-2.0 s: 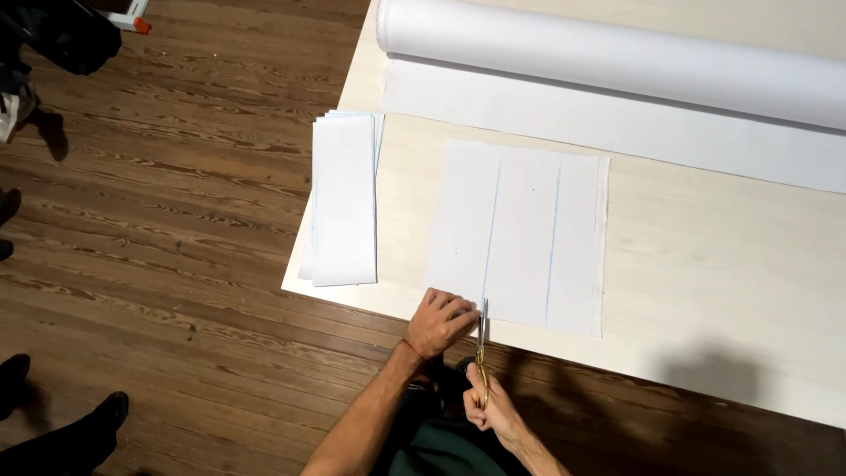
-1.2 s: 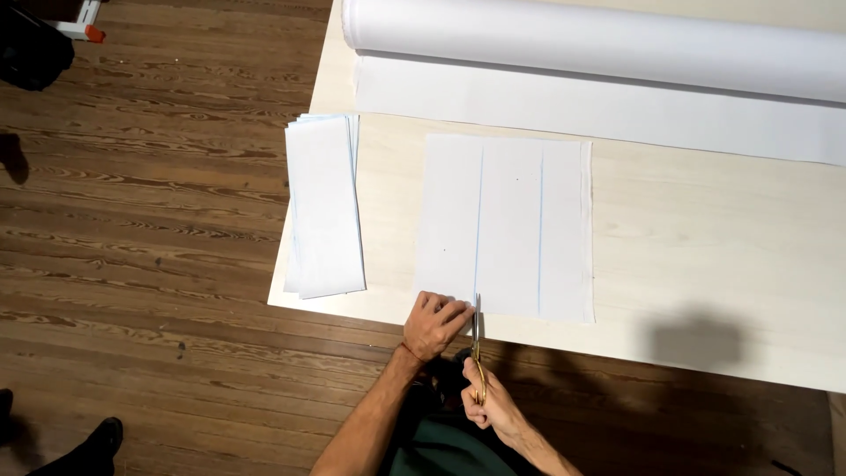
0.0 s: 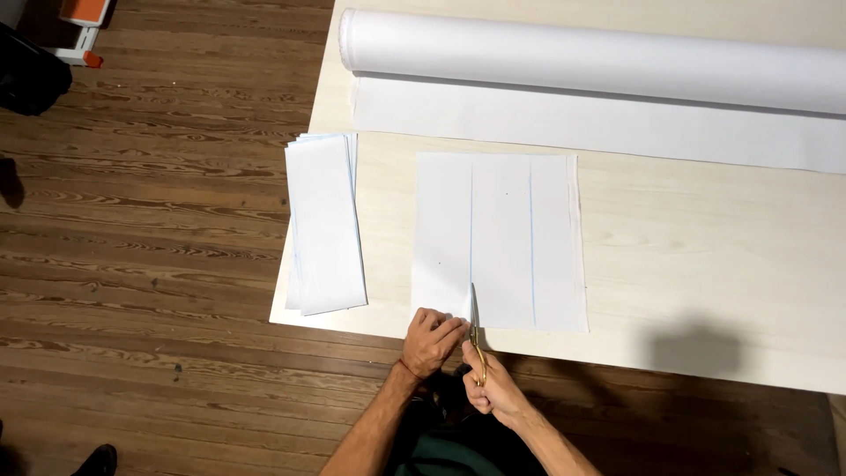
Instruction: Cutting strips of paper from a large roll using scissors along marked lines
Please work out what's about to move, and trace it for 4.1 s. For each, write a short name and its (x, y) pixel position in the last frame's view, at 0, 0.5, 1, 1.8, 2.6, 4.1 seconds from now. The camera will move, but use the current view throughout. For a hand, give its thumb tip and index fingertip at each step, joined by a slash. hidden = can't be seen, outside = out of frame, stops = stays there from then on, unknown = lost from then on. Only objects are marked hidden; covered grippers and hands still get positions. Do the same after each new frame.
gold-handled scissors: (476, 336) (473, 312) (469, 306) (465, 287) (462, 257) (456, 188)
left hand: (465, 327)/(467, 322) (456, 328)/(459, 327) (474, 351)/(468, 312) (462, 356)/(468, 318) (452, 368)/(468, 323) (454, 368)/(466, 326)
right hand: (464, 343)/(449, 359) (462, 316)/(457, 339) (460, 310)/(457, 339) (451, 296)/(443, 311) (449, 264)/(445, 286) (443, 189)/(443, 215)

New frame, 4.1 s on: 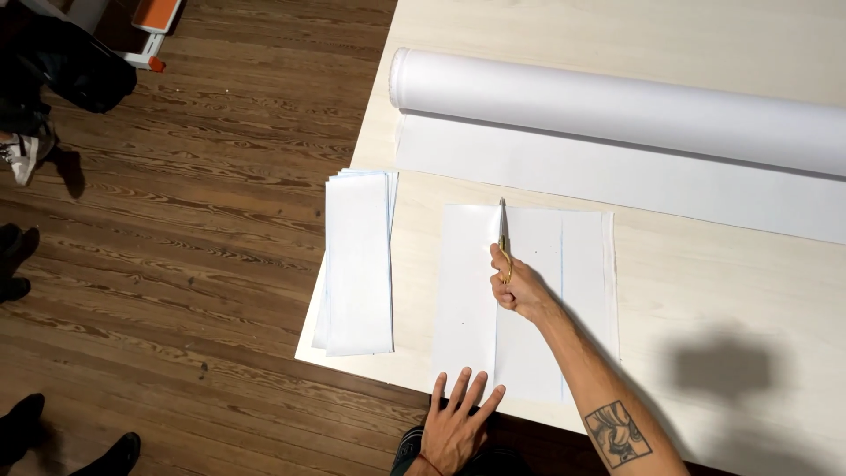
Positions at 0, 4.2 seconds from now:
gold-handled scissors: (504, 242) (593, 443)
white paper sheet with a rough edge: (531, 301) (573, 316)
left hand: (484, 426)/(502, 388) (561, 412)/(543, 391)
right hand: (491, 244)/(486, 266) (606, 462)/outside

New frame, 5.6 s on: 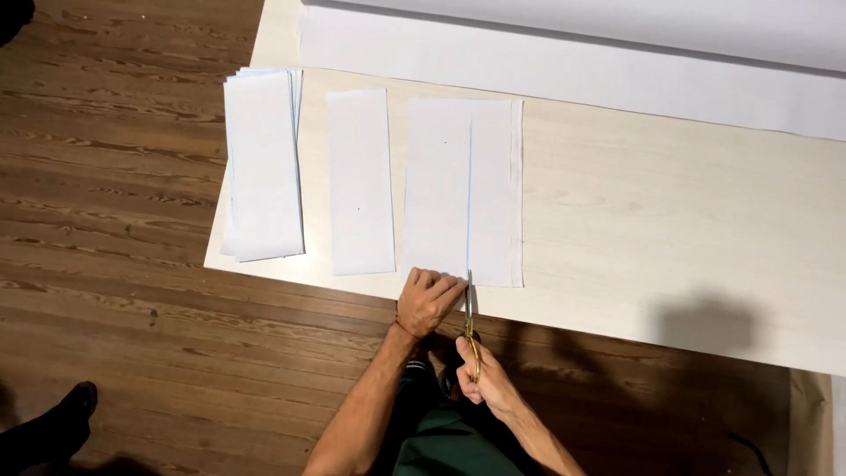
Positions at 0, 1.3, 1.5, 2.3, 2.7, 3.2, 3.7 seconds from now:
gold-handled scissors: (471, 327) (469, 287) (469, 285) (466, 261) (467, 240) (466, 211) (463, 184)
left hand: (461, 284)/(467, 278) (456, 292)/(458, 288) (465, 303)/(463, 284) (472, 318)/(467, 288) (469, 315)/(466, 291) (465, 316)/(467, 288) (460, 314)/(467, 287)
right hand: (456, 340)/(460, 360) (460, 296)/(449, 316) (463, 293)/(446, 313) (454, 275)/(448, 290) (455, 251)/(445, 268) (453, 221)/(452, 245) (450, 193)/(448, 218)

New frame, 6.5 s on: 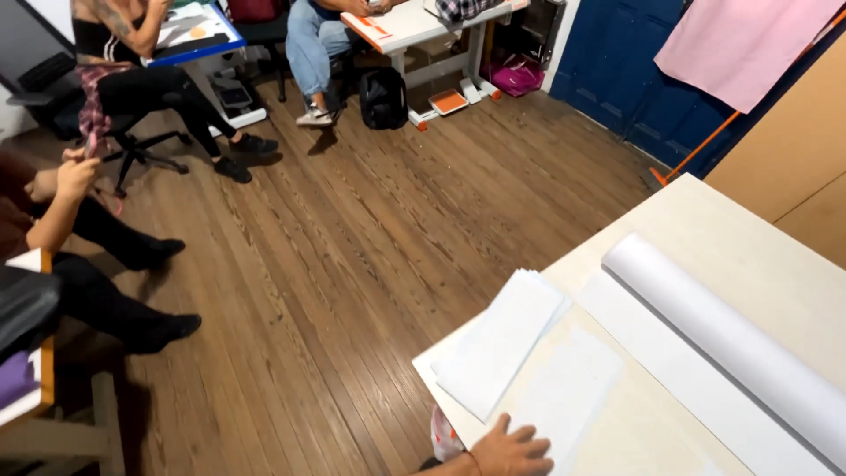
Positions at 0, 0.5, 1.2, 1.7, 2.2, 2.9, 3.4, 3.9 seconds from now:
stack of white paper strips: (502, 344) (502, 344) (507, 334) (500, 343) (484, 350) (394, 311) outside outside
white paper sheet with a rough edge: hidden hidden (710, 471) (710, 471) (710, 471) outside outside outside

